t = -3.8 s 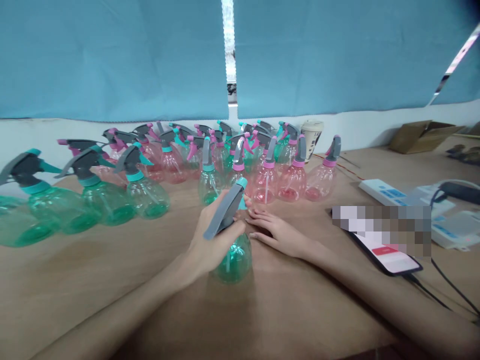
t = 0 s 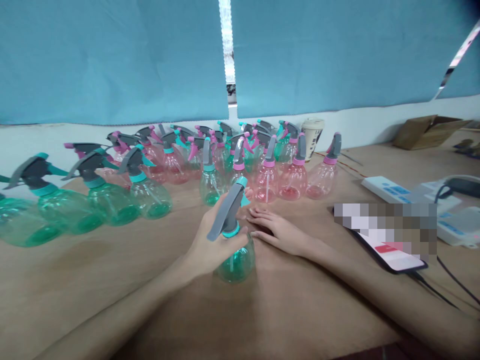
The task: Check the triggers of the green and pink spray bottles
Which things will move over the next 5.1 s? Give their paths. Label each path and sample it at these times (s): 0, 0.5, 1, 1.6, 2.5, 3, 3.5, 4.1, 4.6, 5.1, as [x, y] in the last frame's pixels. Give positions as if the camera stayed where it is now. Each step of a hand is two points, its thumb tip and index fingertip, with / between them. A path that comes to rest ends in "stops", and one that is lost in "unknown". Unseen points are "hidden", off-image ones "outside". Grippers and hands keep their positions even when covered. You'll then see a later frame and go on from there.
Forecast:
green spray bottle: hidden [234, 241] [233, 241] [232, 241] [196, 236] [179, 200] [184, 189] [182, 189] [179, 187] [179, 187]
green spray bottle: [210, 179] [210, 179] [210, 179] [210, 179] [210, 179] [208, 186] [211, 185] [210, 185] [210, 188] [206, 231]
right hand: [254, 235]/[246, 220] [254, 236]/[246, 221] [255, 236]/[247, 222] [255, 236]/[247, 221] [245, 222]/[242, 217] [206, 185]/[215, 167] [203, 181]/[214, 174] [201, 182]/[214, 175] [201, 185]/[214, 178] [203, 229]/[212, 213]

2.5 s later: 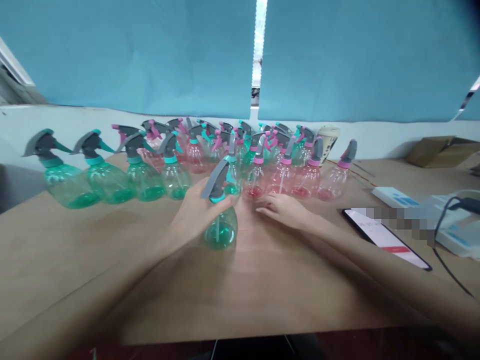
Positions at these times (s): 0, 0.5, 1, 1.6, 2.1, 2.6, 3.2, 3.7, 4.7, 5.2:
green spray bottle: [220, 211] [202, 182] [205, 175] [204, 174] stops
green spray bottle: [233, 174] [229, 173] [231, 174] [230, 174] [230, 176] [230, 207] [246, 226] [253, 217] stops
left hand: [231, 196]/[228, 189] [210, 169]/[206, 162] [216, 160]/[210, 153] [214, 172]/[202, 154] [204, 206]/[198, 183] [238, 196]/[221, 169] [252, 207]/[259, 188] [261, 202]/[265, 199] [262, 205]/[267, 198] [264, 204]/[270, 196]
right hand: [259, 210]/[256, 206] [228, 172]/[236, 158] [223, 169]/[234, 164] [222, 170]/[234, 166] [222, 172]/[234, 168] [226, 206]/[233, 195] [272, 228]/[268, 212] [261, 226]/[256, 210] [264, 224]/[260, 210] [266, 224]/[261, 210]

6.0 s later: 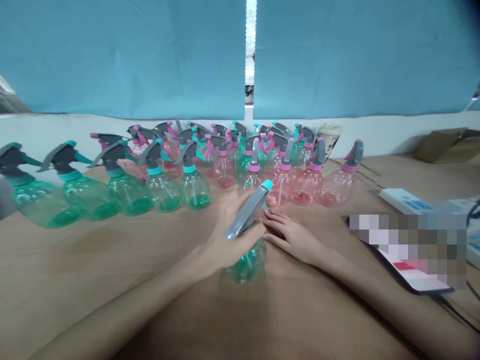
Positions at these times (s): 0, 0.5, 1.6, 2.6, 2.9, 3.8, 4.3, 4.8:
left hand: [259, 225]/[270, 211] [256, 225]/[267, 216] [255, 220]/[264, 211] [257, 219]/[260, 216] [256, 219]/[256, 217] [256, 224]/[262, 217] stops

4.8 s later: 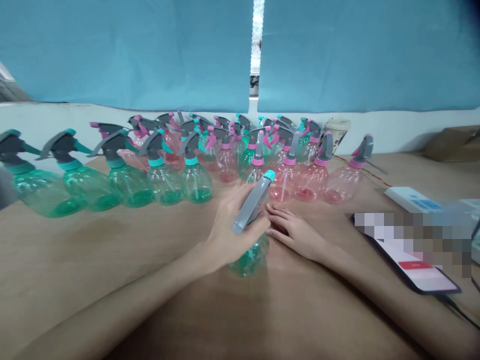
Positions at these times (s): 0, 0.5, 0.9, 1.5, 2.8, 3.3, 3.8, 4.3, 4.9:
left hand: [260, 217]/[266, 211] [260, 217]/[267, 206] [260, 216]/[267, 207] [260, 215]/[265, 208] [263, 214]/[261, 211] [261, 214]/[263, 208] [267, 216]/[277, 193] [261, 216]/[272, 199] [262, 217]/[268, 213]

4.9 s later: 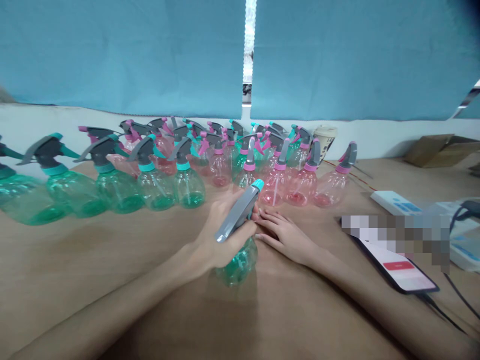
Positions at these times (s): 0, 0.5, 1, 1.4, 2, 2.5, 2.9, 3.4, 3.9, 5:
green spray bottle: [236, 244] [235, 240] [229, 245] [191, 240] [217, 190] [220, 181] [218, 177] stops
pink spray bottle: [248, 175] [248, 175] [248, 175] [248, 175] [248, 175] [248, 175] [248, 175] [245, 180] [247, 198] [231, 245]
left hand: [251, 223]/[257, 219] [247, 220]/[259, 205] [253, 218]/[250, 199] [195, 235]/[191, 198] [184, 252]/[191, 240] [174, 244]/[189, 239] [181, 241]/[195, 245] [225, 231]/[234, 230] [230, 220]/[230, 211] [239, 220]/[245, 211]
right hand: [258, 238]/[253, 220] [258, 238]/[255, 223] [227, 284]/[239, 237] [186, 271]/[206, 221] [216, 202]/[223, 182] [218, 194]/[227, 172] [241, 185]/[244, 175] [238, 176]/[255, 165] [241, 193]/[255, 191] [264, 241]/[261, 219]

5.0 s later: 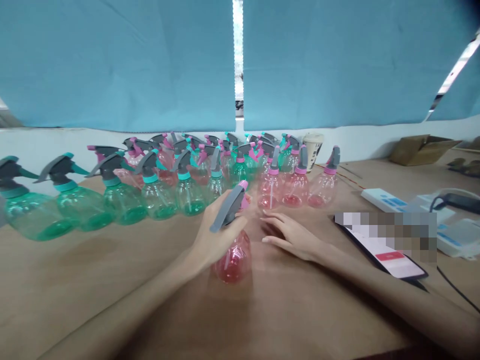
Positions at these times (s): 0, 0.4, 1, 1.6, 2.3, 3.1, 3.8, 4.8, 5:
pink spray bottle: [233, 242] [235, 238] [237, 233] [236, 234] [237, 232] [237, 232] [237, 232] [233, 234] [233, 234]

